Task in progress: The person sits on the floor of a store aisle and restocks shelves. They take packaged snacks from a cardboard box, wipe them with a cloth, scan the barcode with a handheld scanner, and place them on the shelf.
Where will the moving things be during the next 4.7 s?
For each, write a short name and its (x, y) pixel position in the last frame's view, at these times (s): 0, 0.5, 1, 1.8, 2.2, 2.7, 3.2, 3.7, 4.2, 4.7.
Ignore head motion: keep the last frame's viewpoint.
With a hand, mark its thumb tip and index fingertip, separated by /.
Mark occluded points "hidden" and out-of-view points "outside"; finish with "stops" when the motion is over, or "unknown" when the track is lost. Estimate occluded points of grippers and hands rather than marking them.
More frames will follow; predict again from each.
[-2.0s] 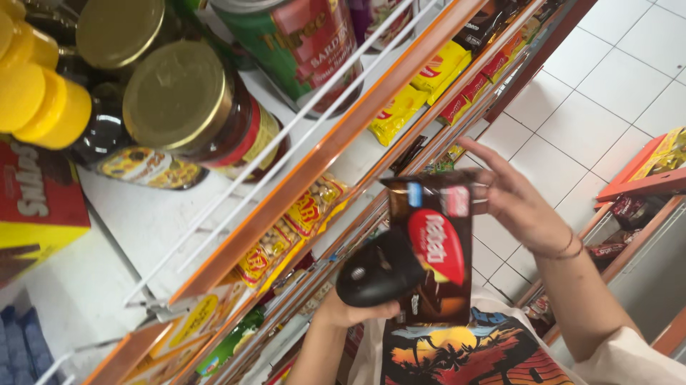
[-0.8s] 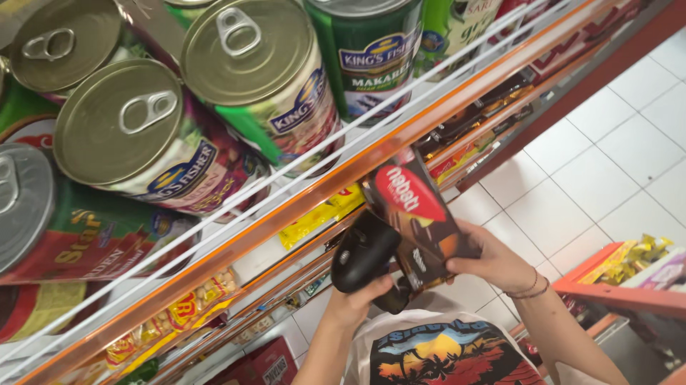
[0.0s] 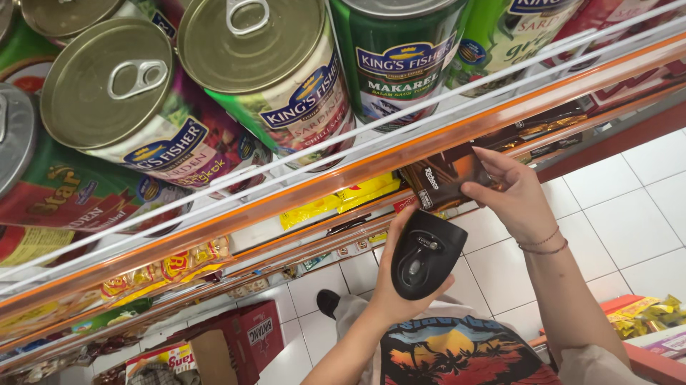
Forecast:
brown Nabati wafer pack: (446, 176) (446, 160) (453, 154) hidden hidden hidden hidden hidden hidden hidden
black handheld barcode scanner: (427, 255) (423, 234) (424, 223) (335, 305) outside outside outside (160, 364) (159, 346) (163, 347)
left hand: (453, 278)/(412, 205) (457, 248)/(409, 179) (457, 243)/(419, 187) (336, 341)/(325, 329) outside outside outside outside outside/(93, 381) (109, 383)/(99, 379)
right hand: (466, 188)/(471, 148) (464, 167)/(474, 139) (477, 159)/(492, 133) (335, 298)/(329, 287) outside outside outside (145, 369)/(141, 369) (147, 351)/(141, 348) (145, 369)/(142, 360)

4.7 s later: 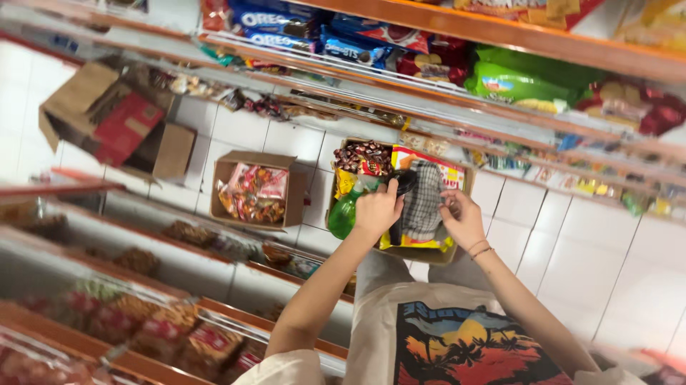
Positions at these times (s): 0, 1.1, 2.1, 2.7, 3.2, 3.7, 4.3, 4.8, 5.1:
black handheld barcode scanner: (401, 187) (438, 190) (518, 220) (633, 243) stops
cardboard box of snacks with checked cloth: (399, 200) (428, 201) (507, 227) (530, 249) (549, 263) (565, 251) (613, 245) (641, 247) (646, 249)
left hand: (401, 197)/(392, 187) (371, 172)/(365, 153) (421, 185)/(418, 180) (411, 183)/(421, 174) (420, 181)/(425, 177) (428, 181)/(432, 181) (472, 184)/(477, 183) (480, 191)/(484, 192) (468, 199)/(473, 198)
right hand: (441, 208)/(442, 196) (417, 214)/(436, 183) (484, 241)/(508, 225) (498, 288)/(525, 300) (497, 297)/(506, 293) (507, 283)/(516, 282) (514, 285)/(540, 292) (523, 296)/(549, 299) (522, 297)/(546, 300)

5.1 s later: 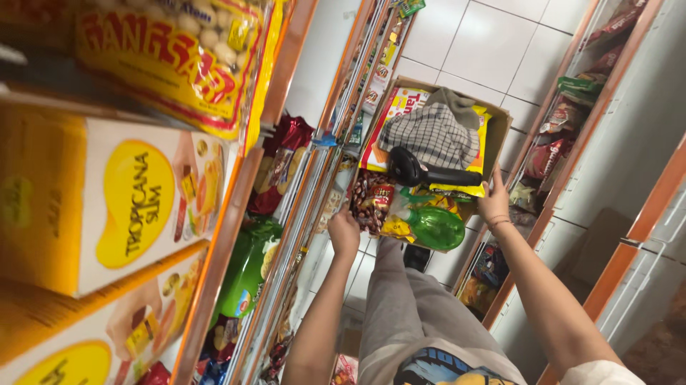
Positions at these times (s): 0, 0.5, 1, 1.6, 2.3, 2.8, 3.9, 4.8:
black handheld barcode scanner: (418, 171) (418, 171) (425, 209) (396, 197) (408, 172) hidden (406, 154) (406, 154)
cardboard box of snacks with checked cloth: (429, 163) (432, 180) (415, 221) stops
green spray bottle: (431, 226) (431, 226) (431, 226) (410, 240) (366, 205) (365, 128) (316, 12) (320, 61)
Golden City chocolate balls bag: (372, 201) (372, 201) (372, 201) (372, 201) (372, 201) (372, 201) (372, 201) (342, 187)
left hand: (348, 215)/(350, 206) (358, 226)/(349, 214) (397, 243)/(389, 217) (414, 260)/(406, 252) (394, 247)/(386, 242) (433, 220)/(430, 198) (385, 177)/(371, 153) (355, 203)/(345, 183)
right hand: (482, 182)/(496, 157) (490, 178)/(507, 158) (452, 218)/(455, 192) (431, 208)/(423, 178) (421, 192)/(408, 161) (399, 147)/(376, 154) (338, 22)/outside (415, 133)/(403, 104)

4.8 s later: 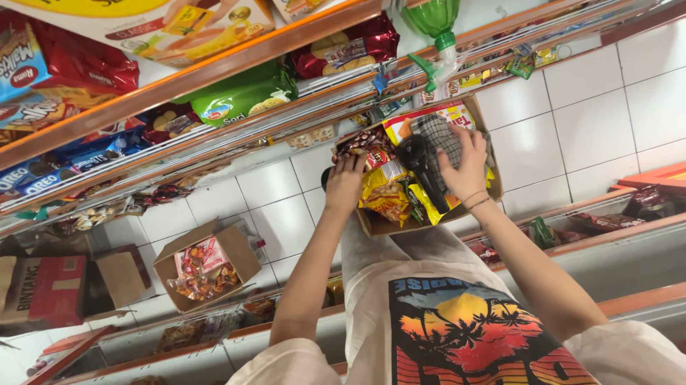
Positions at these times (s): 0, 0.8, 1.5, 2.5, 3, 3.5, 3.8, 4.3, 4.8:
black handheld barcode scanner: (422, 164) (416, 167) (411, 170) (423, 295) (485, 297) (601, 311) outside (570, 273) (464, 244)
Golden City chocolate balls bag: (367, 150) (407, 198) (574, 226) (562, 256) (668, 238) outside outside outside (577, 186)
left hand: (358, 174)/(363, 155) (375, 215)/(374, 199) (435, 183)/(413, 178) (413, 317)/(413, 275) (471, 321)/(466, 281) (631, 342)/(590, 274) outside (608, 324)/(541, 209) (495, 287)/(484, 244)
right hand: (443, 151)/(451, 126) (415, 198)/(403, 188) (535, 206)/(533, 192) (515, 208)/(499, 174) (584, 187)/(549, 148) outside/(680, 133) outside/(648, 107) (630, 230)/outside (540, 225)/(526, 199)

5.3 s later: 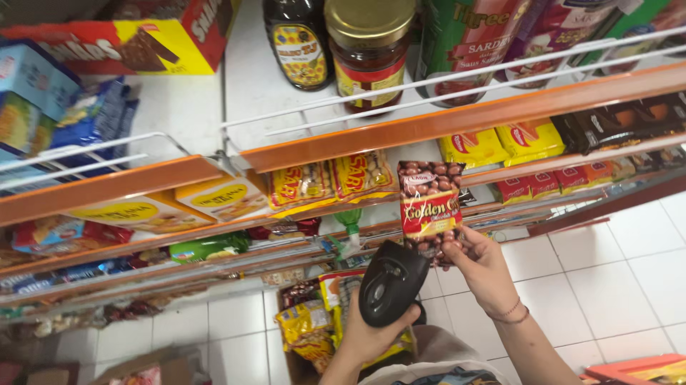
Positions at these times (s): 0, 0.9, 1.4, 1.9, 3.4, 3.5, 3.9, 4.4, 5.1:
black handheld barcode scanner: (392, 283) (423, 229) (423, 248) (383, 299) (283, 363) (289, 356) (314, 326) (385, 302) (449, 300)
Golden City chocolate balls bag: (431, 209) (448, 169) (440, 162) (428, 170) stops
Golden City chocolate balls bag: (301, 293) (301, 293) (301, 293) (301, 293) (298, 291) (299, 294) (341, 279) (421, 259) (467, 244)
left hand: (415, 311)/(397, 289) (455, 243)/(431, 233) (453, 258)/(423, 240) (407, 303)/(395, 298) (302, 359)/(296, 357) (309, 356)/(298, 351) (335, 344)/(323, 309) (411, 331)/(401, 297) (473, 314)/(449, 280)
right hand: (446, 243)/(438, 232) (459, 190)/(467, 172) (446, 172)/(455, 161) (421, 233)/(421, 222) (313, 285)/(309, 284) (316, 287)/(312, 286) (356, 271)/(354, 266) (437, 228)/(426, 212) (452, 274)/(453, 246)

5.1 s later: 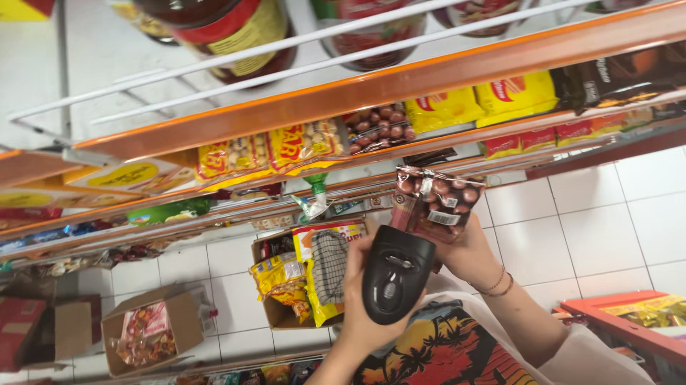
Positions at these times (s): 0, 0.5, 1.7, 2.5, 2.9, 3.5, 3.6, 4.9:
black handheld barcode scanner: (397, 274) (442, 281) (366, 263) (350, 198) (354, 171) (361, 197) (365, 200) (366, 229)
Golden City chocolate balls bag: (435, 203) (456, 201) (427, 220) (359, 127) (348, 111) (342, 115) stops
left hand: (423, 289)/(398, 252) (467, 301)/(451, 274) (401, 292)/(388, 236) (383, 214)/(366, 196) (384, 188)/(370, 177) (390, 210)/(378, 203) (393, 213)/(380, 205) (389, 246)/(374, 232)
right hand: (414, 238)/(417, 206) (432, 230)/(442, 196) (450, 213)/(471, 158) (402, 163)/(405, 102) (393, 133)/(393, 114) (469, 122)/(477, 113) (464, 125)/(472, 110) (411, 173)/(414, 164)

